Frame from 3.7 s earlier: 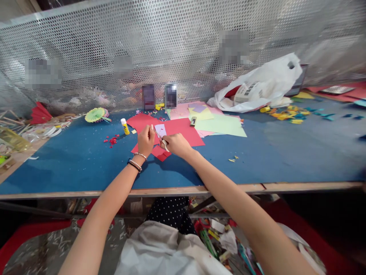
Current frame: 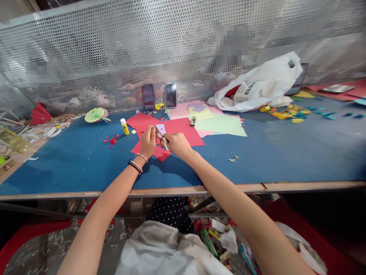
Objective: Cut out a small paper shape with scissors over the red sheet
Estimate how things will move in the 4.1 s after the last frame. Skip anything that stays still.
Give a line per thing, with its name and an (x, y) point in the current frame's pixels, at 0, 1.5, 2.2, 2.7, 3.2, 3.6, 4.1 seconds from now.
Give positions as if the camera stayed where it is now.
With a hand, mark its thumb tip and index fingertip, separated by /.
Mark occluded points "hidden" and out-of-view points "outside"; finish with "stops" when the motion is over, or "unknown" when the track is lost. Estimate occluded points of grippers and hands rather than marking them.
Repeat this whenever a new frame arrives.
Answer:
left hand: (154, 128)/(157, 134) (159, 132)/(160, 137) (164, 135)/(165, 139) (161, 134)/(163, 136) (153, 133)/(155, 133) (145, 133)/(148, 132) (145, 133)/(147, 133)
right hand: (163, 139)/(166, 143) (173, 126)/(172, 130) unknown

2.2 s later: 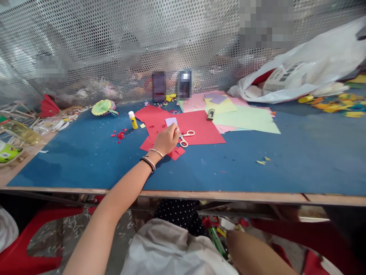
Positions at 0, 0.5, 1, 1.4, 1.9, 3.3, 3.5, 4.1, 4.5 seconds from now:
left hand: (179, 130)/(179, 134) (174, 128)/(176, 131) (165, 127)/(167, 128) (156, 128)/(159, 127) (156, 127)/(158, 127) (158, 127)/(160, 126) (160, 126)/(163, 129) (168, 131)/(168, 133) (168, 130)/(169, 133)

